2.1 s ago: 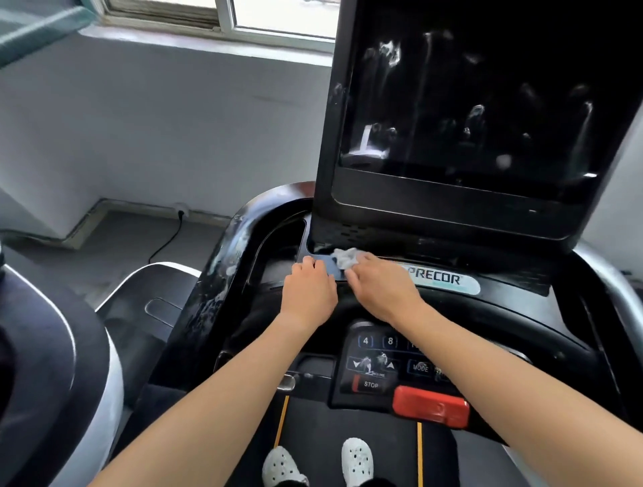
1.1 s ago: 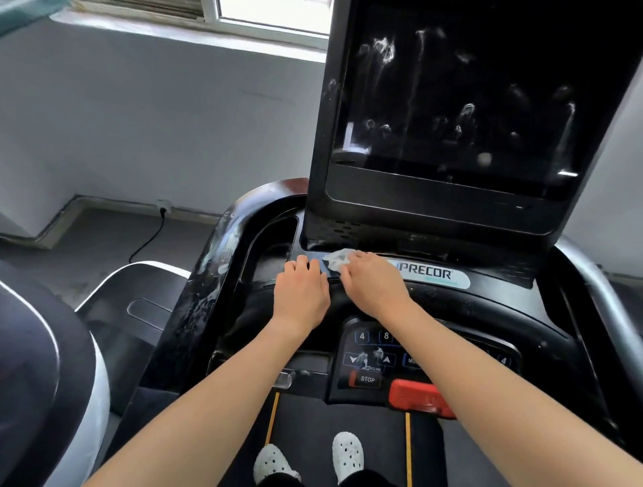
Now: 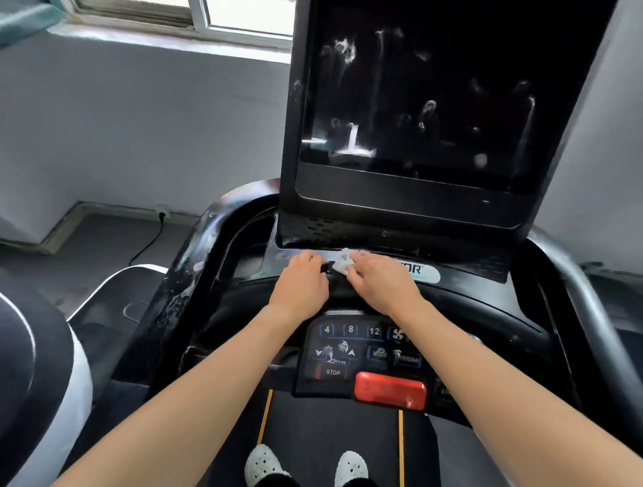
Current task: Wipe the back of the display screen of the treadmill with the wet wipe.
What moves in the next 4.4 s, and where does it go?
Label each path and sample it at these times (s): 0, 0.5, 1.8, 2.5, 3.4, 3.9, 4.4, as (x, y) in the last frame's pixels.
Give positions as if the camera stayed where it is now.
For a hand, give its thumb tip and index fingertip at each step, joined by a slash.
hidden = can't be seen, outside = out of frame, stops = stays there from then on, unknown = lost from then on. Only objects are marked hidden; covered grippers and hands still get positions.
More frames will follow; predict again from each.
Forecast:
white wet wipe: (345, 261) (415, 257) (458, 272) (422, 258) (514, 297) (513, 289) (519, 286)
left hand: (322, 273)/(323, 262) (356, 272)/(352, 262) (397, 275)/(400, 267) (403, 280)/(400, 277) (448, 292)/(450, 283) (456, 292)/(455, 283) (456, 294)/(454, 287)
right hand: (351, 264)/(360, 274) (423, 262)/(428, 277) (461, 279)/(453, 287) (422, 270)/(421, 267) (522, 306)/(510, 314) (517, 297)/(506, 302) (519, 299)/(511, 300)

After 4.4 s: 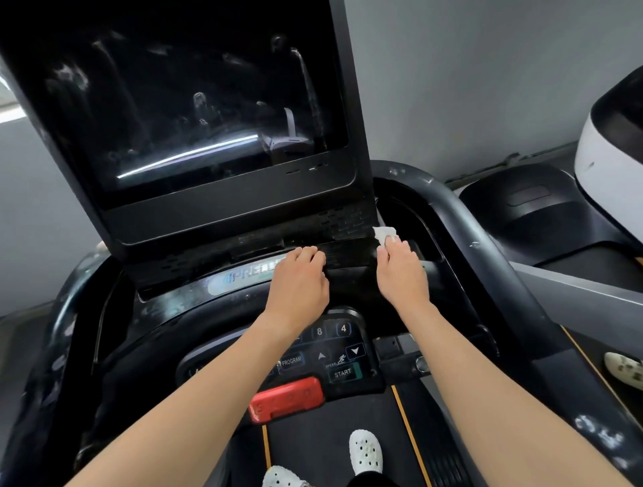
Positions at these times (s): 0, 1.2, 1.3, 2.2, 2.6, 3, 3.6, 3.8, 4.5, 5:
white wet wipe: (384, 235) (375, 240) (341, 241) (358, 244) (329, 254) (312, 258) (309, 253) (318, 251) (211, 233) (50, 201)
left hand: (321, 273)/(321, 265) (337, 272)/(333, 255) (320, 273)/(314, 259) (298, 273)/(293, 270) (297, 273)/(293, 269) (298, 272)/(294, 265) (290, 275)/(292, 264) (291, 275)/(289, 254) (197, 222)/(192, 215) (31, 188)/(33, 183)
right hand: (385, 248)/(385, 250) (378, 254)/(378, 253) (350, 254)/(347, 246) (366, 259)/(363, 257) (344, 258)/(344, 265) (310, 265)/(318, 268) (323, 254)/(322, 257) (329, 254)/(329, 260) (220, 230)/(215, 233) (51, 225)/(40, 199)

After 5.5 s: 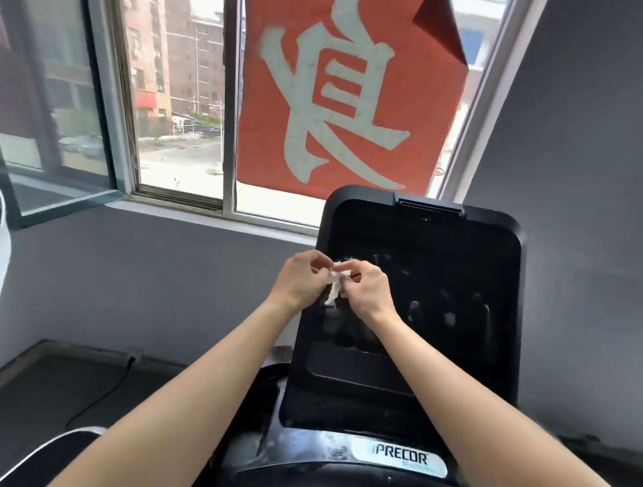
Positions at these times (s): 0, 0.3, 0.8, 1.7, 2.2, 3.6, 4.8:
white wet wipe: (335, 284) (352, 236) (377, 195) (343, 192) (329, 200) (408, 193) (438, 200)
left hand: (326, 268)/(333, 268) (346, 238)/(349, 235) (348, 216)/(347, 201) (332, 220)/(334, 211) (329, 224)/(328, 219) (379, 227)/(380, 199) (393, 226)/(387, 202)
right hand: (345, 277)/(333, 271) (350, 238)/(355, 237) (388, 195)/(380, 195) (341, 204)/(338, 202) (333, 224)/(325, 213) (409, 202)/(402, 200) (443, 212)/(429, 206)

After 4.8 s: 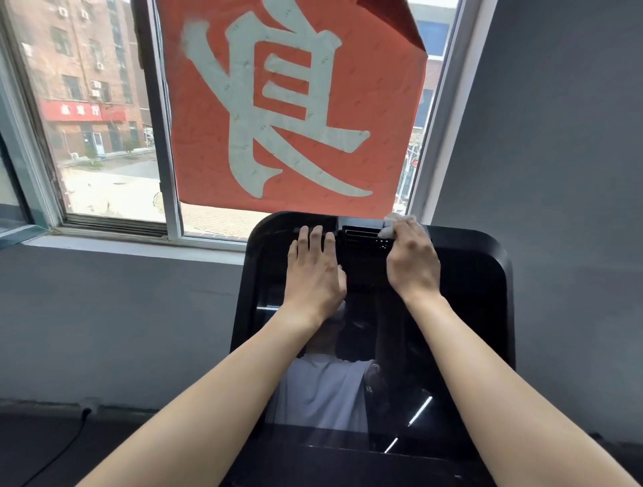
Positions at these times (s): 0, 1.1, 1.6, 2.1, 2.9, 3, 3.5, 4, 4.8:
white wet wipe: (394, 223) (447, 225) (452, 233) (449, 233) (514, 273) (512, 291) (504, 294) (484, 290) (471, 277)
left hand: (337, 264)/(327, 231) (392, 269)/(385, 228) (416, 270)/(414, 229) (425, 274)/(423, 230) (452, 286)/(447, 245) (452, 286)/(448, 245) (451, 310)/(442, 277) (450, 309)/(442, 278) (417, 307)/(407, 281)
right hand: (402, 239)/(384, 231) (432, 236)/(430, 225) (445, 247)/(435, 240) (449, 252)/(438, 245) (513, 294)/(503, 291) (507, 306)/(499, 302) (497, 325)/(490, 310) (483, 321)/(479, 299) (460, 294)/(454, 288)

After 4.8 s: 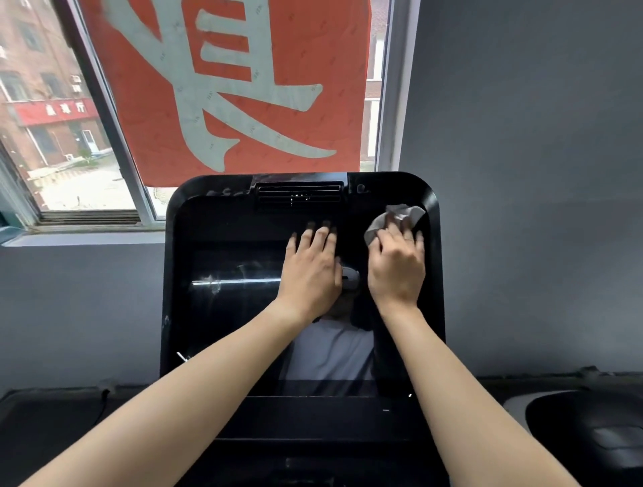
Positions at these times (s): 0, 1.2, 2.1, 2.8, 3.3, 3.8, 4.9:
white wet wipe: (393, 220) (340, 223) (332, 219) (315, 222) (308, 222) (294, 225) (270, 225)
left hand: (336, 257)/(330, 232) (302, 259)/(304, 230) (296, 258)/(302, 233) (262, 269)/(265, 236) (251, 267)/(247, 239) (252, 264)/(248, 240) (233, 264)/(235, 239)
right hand: (379, 238)/(380, 234) (338, 252)/(336, 232) (337, 252)/(328, 231) (321, 252)/(313, 236) (309, 246)/(306, 235) (296, 247)/(291, 239) (279, 254)/(270, 235)

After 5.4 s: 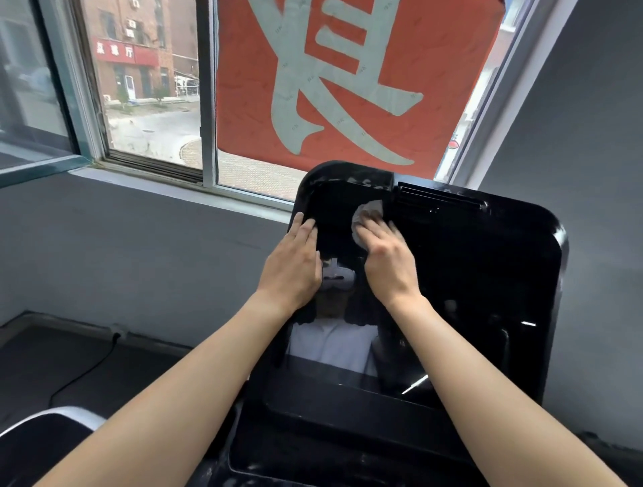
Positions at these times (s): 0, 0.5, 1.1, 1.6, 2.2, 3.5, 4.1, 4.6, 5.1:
white wet wipe: (366, 217) (349, 209) (343, 203) (324, 207) (331, 215) (312, 241) (330, 237) (318, 251) (322, 254)
left hand: (316, 251)/(311, 223) (311, 250)/(312, 222) (296, 259)/(310, 222) (293, 261)/(293, 229) (293, 261)/(294, 231) (294, 261)/(293, 232) (293, 262)/(293, 233) (288, 271)/(292, 232) (296, 280)/(291, 240)
right hand: (379, 249)/(364, 224) (363, 239)/(347, 216) (354, 235)/(340, 210) (336, 238)/(321, 217) (337, 239)/(325, 217) (321, 271)/(307, 249) (334, 262)/(326, 242) (330, 282)/(313, 258) (330, 294)/(316, 264)

